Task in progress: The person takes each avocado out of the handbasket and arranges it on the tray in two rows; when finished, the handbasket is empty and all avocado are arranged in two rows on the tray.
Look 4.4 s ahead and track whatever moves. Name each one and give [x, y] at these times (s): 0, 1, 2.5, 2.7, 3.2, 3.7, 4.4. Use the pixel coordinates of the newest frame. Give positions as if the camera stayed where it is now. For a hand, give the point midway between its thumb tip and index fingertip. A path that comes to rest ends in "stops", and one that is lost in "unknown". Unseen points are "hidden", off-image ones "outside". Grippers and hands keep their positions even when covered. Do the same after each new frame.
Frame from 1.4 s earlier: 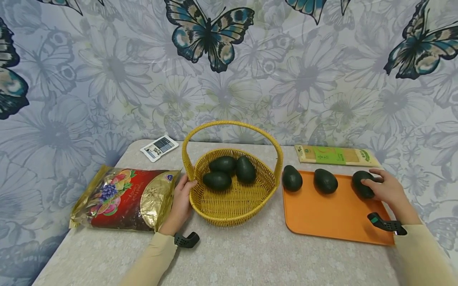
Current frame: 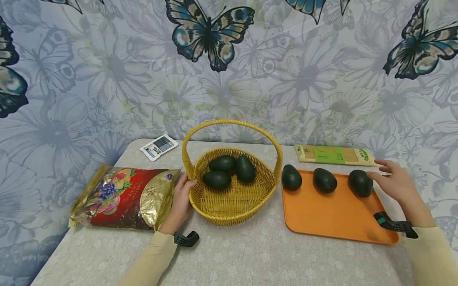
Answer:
right hand: [366, 165] [331, 165] [225, 188] [217, 188] [205, 183] [206, 185] [205, 189]

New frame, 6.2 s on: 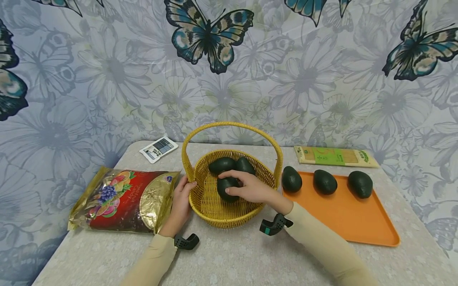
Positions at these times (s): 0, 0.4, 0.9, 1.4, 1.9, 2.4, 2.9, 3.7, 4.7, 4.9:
dark green avocado: [229, 188] [244, 185] [271, 194] [303, 194] [306, 200] [303, 208] [302, 211] [298, 215] stops
right hand: [216, 183] [233, 179] [262, 190] [294, 188] [297, 192] [293, 200] [291, 202] [287, 205] [290, 201] [292, 200]

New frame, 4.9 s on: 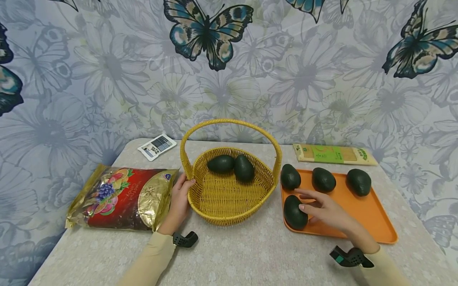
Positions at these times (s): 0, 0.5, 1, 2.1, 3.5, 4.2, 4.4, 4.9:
dark green avocado: [244, 168] [244, 168] [244, 168] [244, 168] [242, 181] [240, 185] stops
right hand: [291, 198] [297, 193] [298, 184] [233, 171] [229, 177] [227, 182] stops

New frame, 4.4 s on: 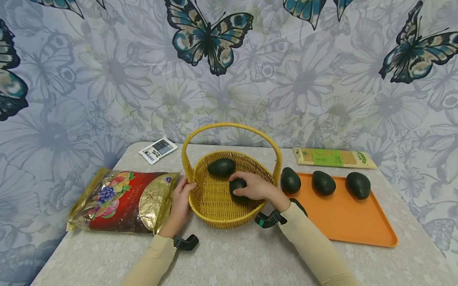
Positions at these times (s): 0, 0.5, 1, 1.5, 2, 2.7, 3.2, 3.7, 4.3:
dark green avocado: [240, 188] [239, 189] [243, 187] [274, 193] [316, 196] [333, 208] [336, 215] stops
right hand: [226, 186] [225, 184] [231, 183] [264, 189] [307, 191] [323, 200] [324, 207] stops

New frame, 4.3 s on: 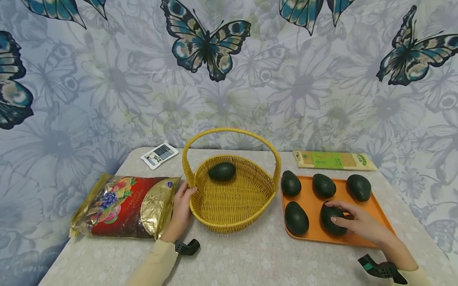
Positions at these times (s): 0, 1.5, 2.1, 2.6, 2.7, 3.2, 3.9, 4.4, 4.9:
right hand: [322, 210] [322, 211] [322, 209] [323, 211] [323, 210] [325, 212] [329, 208] [334, 202] [322, 192]

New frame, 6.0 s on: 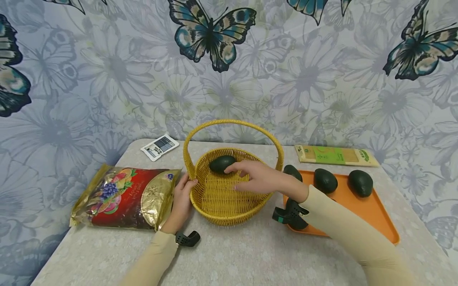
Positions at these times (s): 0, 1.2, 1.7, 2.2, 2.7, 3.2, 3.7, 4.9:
dark green avocado: [223, 164] [221, 166] [223, 169] [230, 174] [230, 177] [230, 176] [237, 175] [268, 188]
right hand: [223, 180] [211, 167] [213, 169] [213, 174] [213, 176] [214, 174] [222, 173] [254, 186]

